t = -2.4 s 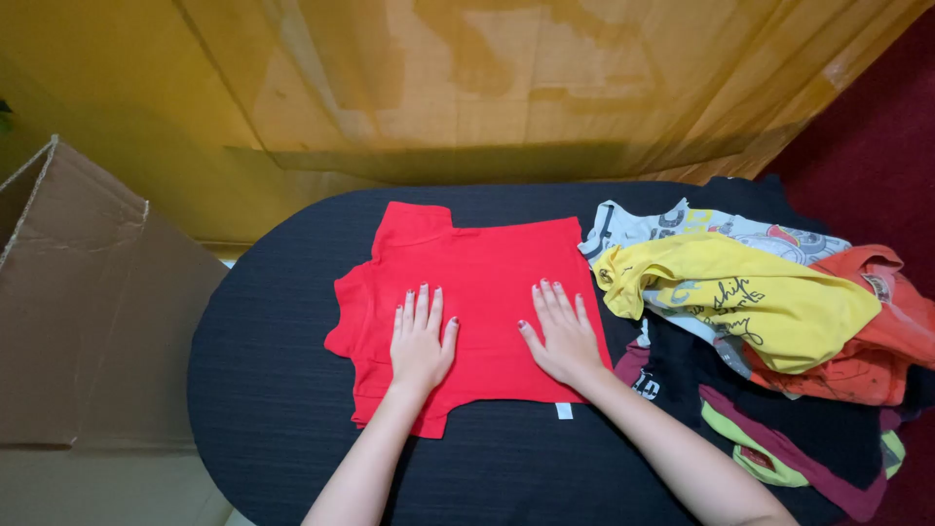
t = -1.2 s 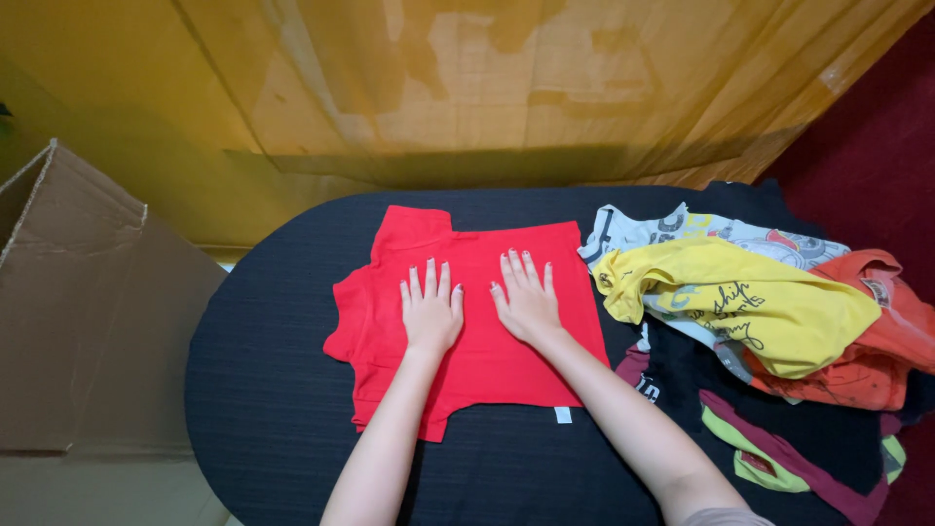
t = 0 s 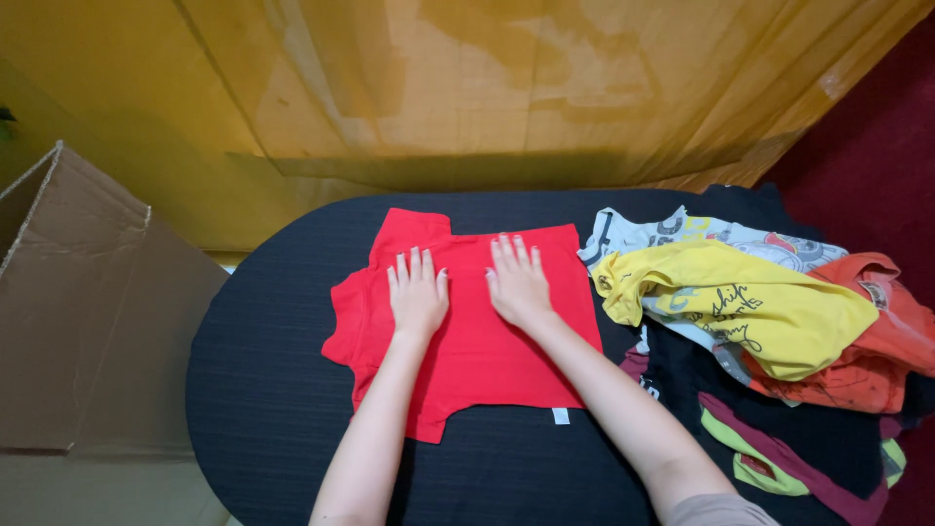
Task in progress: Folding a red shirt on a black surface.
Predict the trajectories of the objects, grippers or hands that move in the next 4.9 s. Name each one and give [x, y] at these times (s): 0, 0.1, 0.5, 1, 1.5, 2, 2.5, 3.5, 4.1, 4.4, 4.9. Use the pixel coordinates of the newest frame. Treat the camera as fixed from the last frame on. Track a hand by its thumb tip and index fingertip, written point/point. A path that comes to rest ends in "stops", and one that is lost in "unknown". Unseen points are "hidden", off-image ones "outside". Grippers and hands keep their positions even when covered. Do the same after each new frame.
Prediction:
left hand: [444, 271]/[426, 252] [447, 269]/[431, 250] [433, 269]/[412, 251] [419, 269]/[403, 252] [451, 284]/[432, 262] [457, 337]/[443, 306] [434, 337]/[422, 307] [458, 377]/[440, 340] [417, 376]/[395, 344] [445, 361]/[411, 336] [473, 335]/[458, 304]
right hand: [488, 271]/[493, 241] [477, 270]/[480, 243] [489, 264]/[493, 240] [531, 255]/[542, 232] [503, 287]/[513, 259] [510, 335]/[520, 300] [543, 326]/[557, 292] [526, 373]/[534, 331] [552, 366]/[563, 326] [536, 360]/[551, 321] [494, 338]/[506, 301]

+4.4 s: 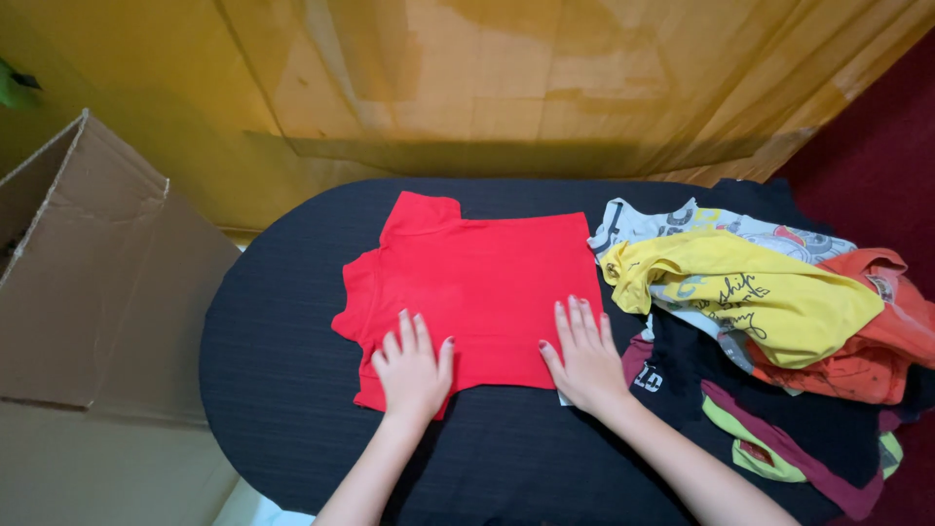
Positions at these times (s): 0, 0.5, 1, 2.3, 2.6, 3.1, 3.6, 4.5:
left hand: [451, 343]/[418, 318] [480, 318]/[465, 288] [446, 320]/[434, 288] [493, 349]/[486, 313] [470, 347]/[460, 312] [429, 341]/[414, 311] [483, 346]/[473, 311] [426, 357]/[410, 322]
right hand: [541, 345]/[558, 306] [501, 322]/[513, 286] [531, 322]/[542, 287] [506, 358]/[511, 318] [527, 361]/[535, 317] [563, 360]/[577, 320] [509, 345]/[511, 310] [565, 351]/[575, 312]

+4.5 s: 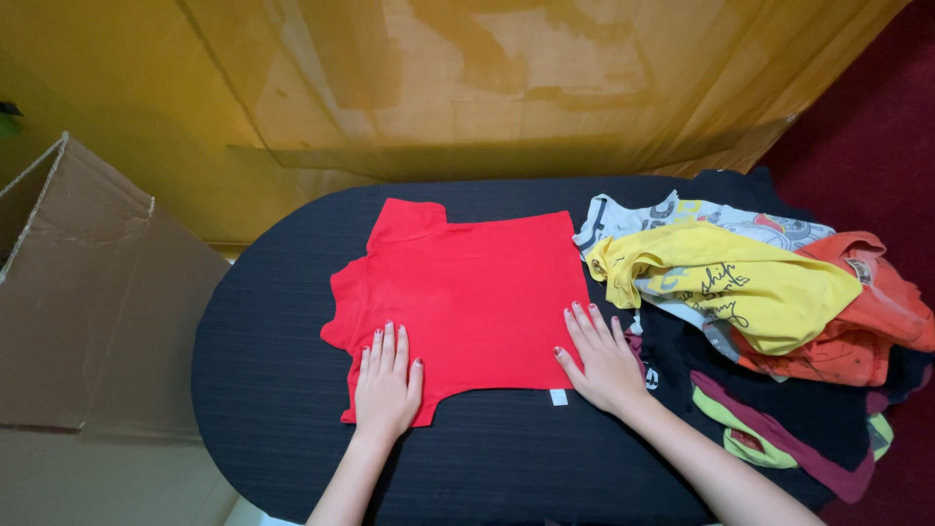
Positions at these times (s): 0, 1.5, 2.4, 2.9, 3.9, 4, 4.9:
red polo shirt: [465, 302] [462, 300] [466, 296] [467, 272] [466, 268] [462, 275] [462, 275]
left hand: [419, 364]/[402, 328] [374, 388]/[338, 346] [388, 354]/[382, 321] [379, 295]/[369, 272] [388, 276]/[359, 254] [392, 279]/[359, 253] [438, 306]/[413, 272]
right hand: [557, 351]/[566, 312] [582, 364]/[575, 339] [589, 339]/[583, 324] [581, 280]/[574, 267] [565, 268]/[565, 239] [565, 270]/[564, 239] [509, 307]/[512, 274]

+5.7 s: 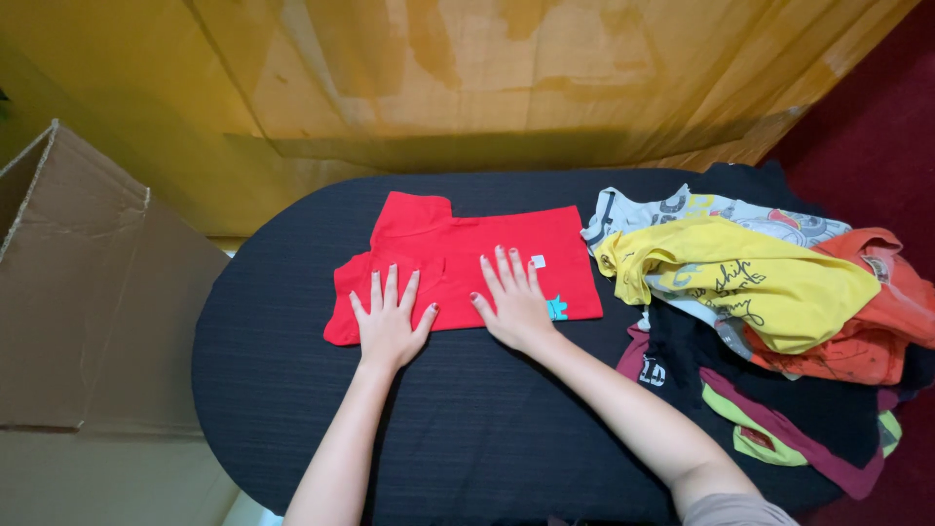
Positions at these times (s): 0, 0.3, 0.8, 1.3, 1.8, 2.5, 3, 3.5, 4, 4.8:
right hand: [473, 295]/[481, 259] [481, 307]/[494, 267] [525, 308]/[542, 267] [538, 302]/[564, 270] [482, 307]/[499, 266] [534, 317]/[551, 276] [524, 298]/[544, 265] [470, 308]/[483, 269] [527, 306]/[550, 266] [499, 303]/[519, 262]

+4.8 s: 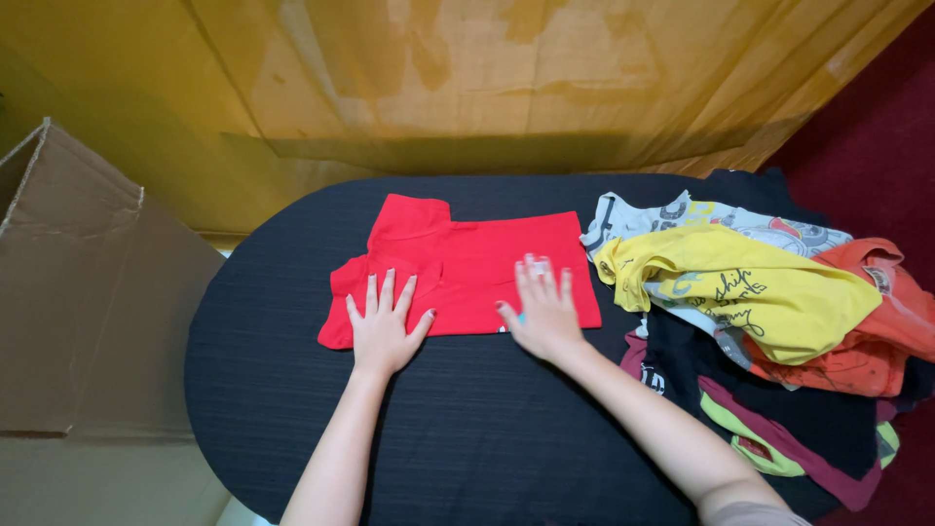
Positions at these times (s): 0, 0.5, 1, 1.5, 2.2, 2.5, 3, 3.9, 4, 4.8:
right hand: [498, 305]/[518, 264] [469, 313]/[484, 272] [526, 309]/[548, 269] [503, 309]/[523, 266] [491, 318]/[504, 279] [532, 313]/[547, 275] [537, 310]/[558, 277] [500, 310]/[514, 269] [517, 308]/[534, 271] [536, 308]/[555, 273]

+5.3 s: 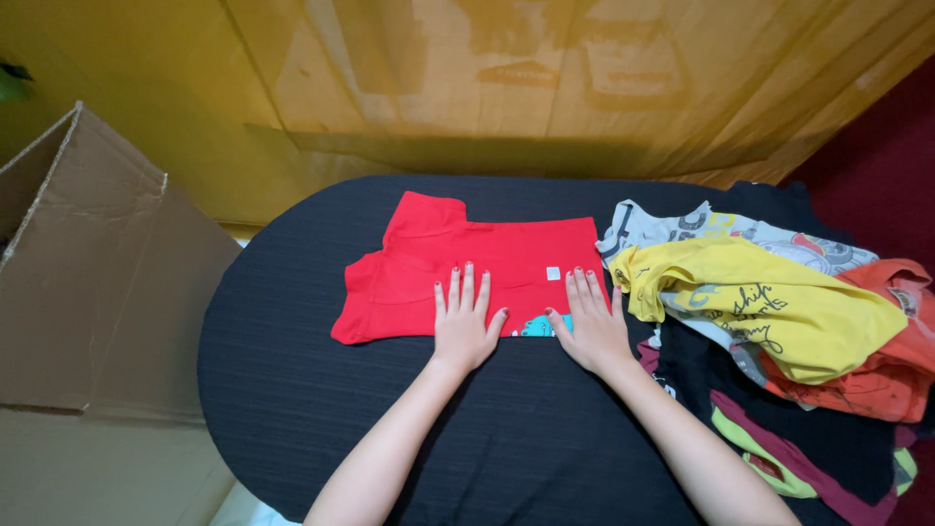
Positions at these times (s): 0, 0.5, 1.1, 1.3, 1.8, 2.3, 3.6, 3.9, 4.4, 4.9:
red polo shirt: [476, 279] [476, 279] [476, 279] [476, 279] [476, 279] [476, 279] [472, 274] [472, 277] [472, 296] [468, 298]
left hand: [507, 312]/[487, 275] [459, 315]/[446, 280] [467, 310]/[446, 272] [510, 312]/[493, 272] [507, 323]/[495, 286] [442, 316]/[426, 283] [442, 207]/[438, 187] [445, 203]/[438, 203] [429, 236]/[419, 242] [424, 285]/[412, 289]
right hand: [548, 311]/[568, 276] [548, 314]/[567, 277] [549, 313]/[567, 277] [548, 314]/[568, 277] [546, 314]/[566, 277] [547, 314]/[566, 277] [547, 212]/[548, 195] [547, 213]/[549, 201] [552, 229]/[551, 222] [553, 262]/[552, 248]

